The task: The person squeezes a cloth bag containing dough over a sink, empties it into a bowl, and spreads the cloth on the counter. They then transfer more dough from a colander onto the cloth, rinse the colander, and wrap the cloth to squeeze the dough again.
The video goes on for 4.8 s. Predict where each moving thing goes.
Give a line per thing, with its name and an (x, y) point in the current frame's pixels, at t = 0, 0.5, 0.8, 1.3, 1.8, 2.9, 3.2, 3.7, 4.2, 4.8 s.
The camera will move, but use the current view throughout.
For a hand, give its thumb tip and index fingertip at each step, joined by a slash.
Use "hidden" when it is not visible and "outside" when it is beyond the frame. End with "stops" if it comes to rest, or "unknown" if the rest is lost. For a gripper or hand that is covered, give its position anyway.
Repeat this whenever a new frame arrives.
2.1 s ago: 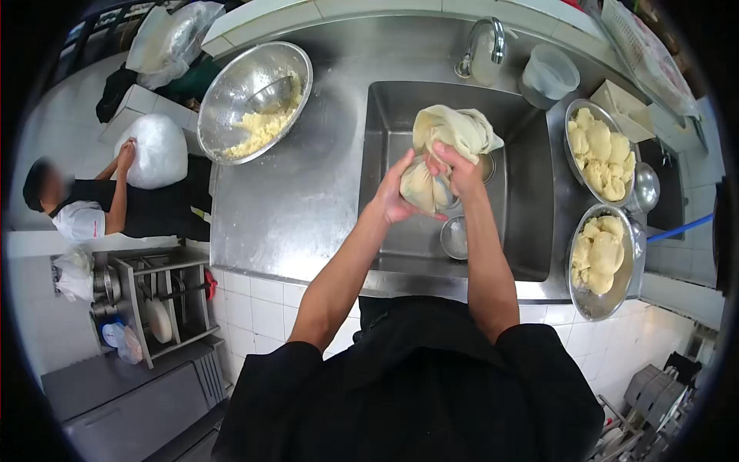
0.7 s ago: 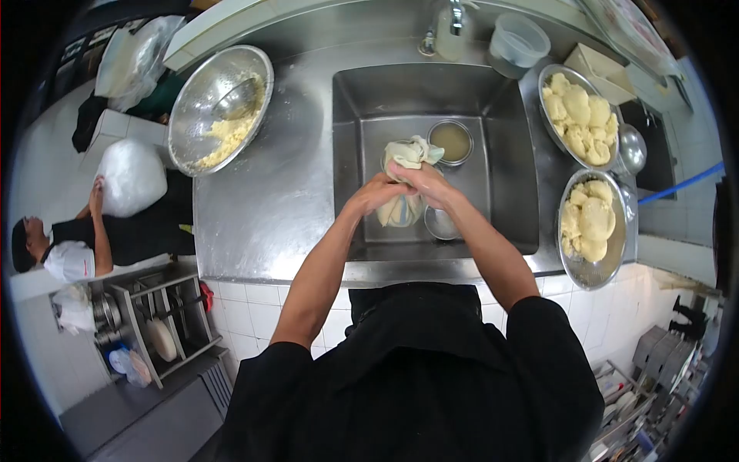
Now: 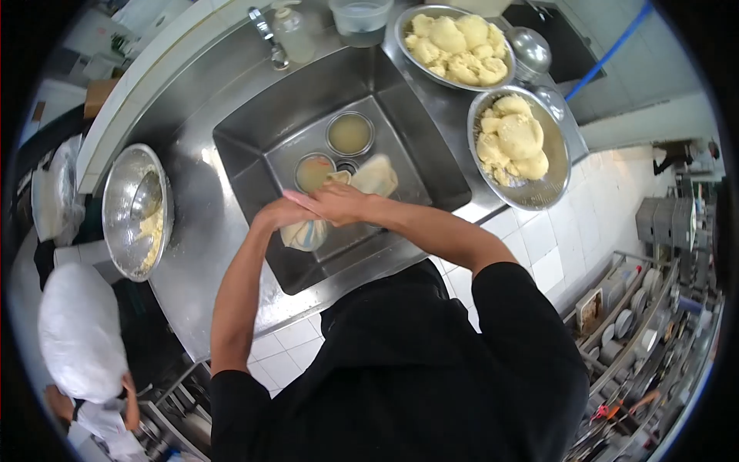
cream straining cloth: (326, 210) (248, 225) (256, 224) (254, 242) (250, 244) (252, 239) (263, 249) (260, 247) (242, 217) (265, 251)
left hand: (320, 216)/(315, 211) (247, 240)/(225, 212) (213, 222)/(210, 218) (242, 236)/(233, 232) (241, 242)/(226, 206) (234, 239)/(230, 238) (249, 244)/(241, 239) (244, 241)/(240, 232) (240, 244)/(215, 235) (249, 245)/(247, 242)
right hand: (325, 221)/(288, 200) (253, 216)/(252, 212) (247, 228)/(251, 227) (275, 252)/(271, 240) (266, 239)/(268, 234) (255, 236)/(252, 235) (279, 254)/(275, 243) (275, 256)/(273, 250) (255, 218)/(252, 213) (287, 252)/(279, 245)

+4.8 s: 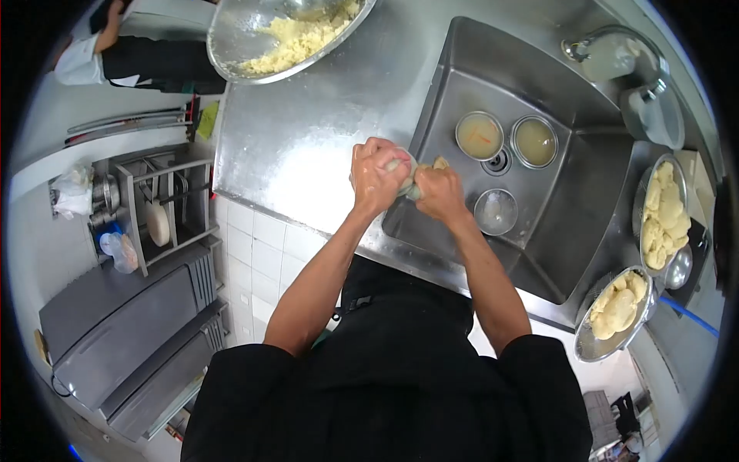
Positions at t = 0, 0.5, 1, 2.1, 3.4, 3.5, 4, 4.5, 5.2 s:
cream straining cloth: (406, 177) (399, 174) (388, 202) (388, 213) (384, 211) (383, 204) (382, 204) (497, 228) (467, 132)
left hand: (404, 163)/(404, 157) (404, 155)/(402, 144) (379, 191)/(380, 181) (380, 192)/(379, 186) (382, 196)/(384, 186) (382, 187)/(384, 181) (384, 184)/(385, 178) (424, 124)/(379, 87) (435, 155)/(468, 116)
right hand: (419, 193)/(420, 182) (415, 195)/(414, 185) (415, 228)/(415, 226) (399, 242)/(402, 243) (395, 236)/(388, 232) (386, 228)/(375, 221) (387, 227)/(382, 218) (493, 254)/(494, 236) (457, 161)/(454, 154)

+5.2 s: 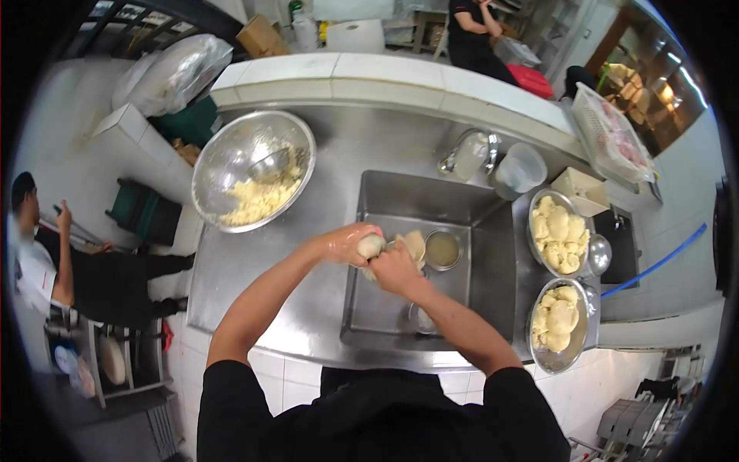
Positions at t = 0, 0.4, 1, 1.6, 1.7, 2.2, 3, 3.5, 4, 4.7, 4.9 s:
cream straining cloth: (383, 249) (336, 287) (344, 307) (342, 324) (342, 326) (335, 325) (341, 323) stops
left hand: (366, 269)/(381, 238) (331, 301)/(316, 281) (332, 294)/(329, 286) (340, 310)/(339, 307) (342, 317)/(340, 309) (334, 314)/(334, 306) (339, 308)/(339, 302) stops
right hand: (382, 273)/(379, 269) (347, 302)/(349, 302) (355, 311)/(352, 307) (358, 336)/(358, 335) (357, 341)/(356, 339) (347, 338)/(345, 338) (348, 346)/(341, 344) (350, 351)/(346, 351) (351, 352)/(340, 351) (349, 344)/(345, 344) (351, 346)/(347, 345)

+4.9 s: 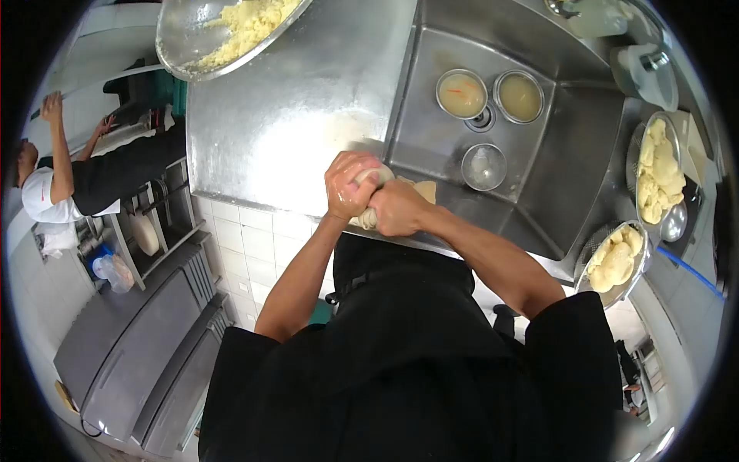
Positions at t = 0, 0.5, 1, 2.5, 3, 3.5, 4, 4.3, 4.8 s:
cream straining cloth: (376, 189) (379, 190) (442, 206) (641, 326) (623, 318) (630, 293) (656, 315) (646, 304) (637, 297)
squeezed dough ball: hidden hidden hidden hidden hidden (645, 269) (624, 289) stops
left hand: (374, 174)/(375, 164) (377, 176)/(377, 167) (384, 193)/(350, 163) (676, 284)/(682, 253) (637, 315)/(654, 285) (670, 276)/(672, 278) (660, 315)/(671, 296) (653, 294)/(663, 270) (646, 289)/(646, 276)
right hand: (383, 217)/(380, 214) (382, 217)/(373, 214) (458, 209)/(451, 197) (661, 363)/(664, 354) (660, 331)/(660, 325) (648, 310)/(652, 305) (671, 346)/(678, 337) (657, 334)/(661, 325) (638, 325)/(649, 324)

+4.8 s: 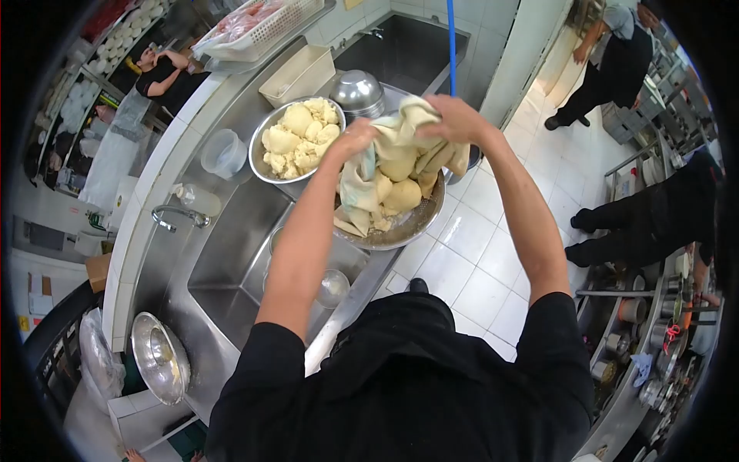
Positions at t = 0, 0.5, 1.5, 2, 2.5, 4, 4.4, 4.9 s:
cream straining cloth: (395, 144) (363, 128) (337, 93) (258, 152) (175, 242) (226, 385) (243, 397) (236, 402)
left hand: (385, 131)/(386, 129) (333, 93)/(345, 81) (309, 182)/(295, 167) unknown
right hand: (424, 128)/(422, 107) (405, 122)/(394, 109) (324, 14)/(307, 11) unknown

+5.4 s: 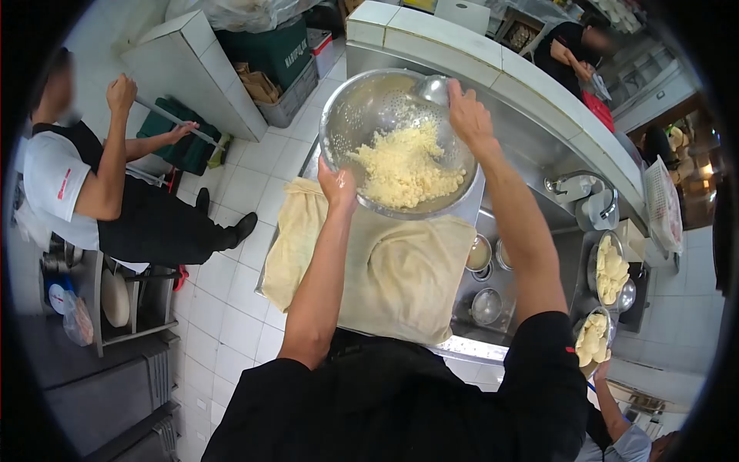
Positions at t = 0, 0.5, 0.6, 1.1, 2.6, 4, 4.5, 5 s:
large steel colander: (400, 142) (412, 153) (406, 148) (415, 150) (405, 160) (388, 201) (379, 189) (392, 210)
small steel scoop bowl: (434, 92) (404, 117) (381, 167) (418, 163) (403, 183) (388, 201) (393, 210) (384, 192)
pile of crumbly yellow dough: (404, 167) (403, 181) (405, 195) (399, 182) (386, 199) (372, 244) (369, 240) (378, 250)
left hand: (348, 168)/(338, 145) (349, 174)/(342, 149) (347, 172)/(338, 147) (360, 177)/(352, 149) (341, 198)/(334, 178) (313, 247)/(311, 234) (298, 214)/(290, 202) (307, 205)/(301, 202)
right hand: (454, 110)/(454, 89) (425, 139)/(411, 110) (414, 164)/(393, 145) (438, 181)/(443, 149) (426, 196)/(421, 172) (412, 219)/(392, 202) (415, 228)/(406, 198) (405, 221)/(388, 198)

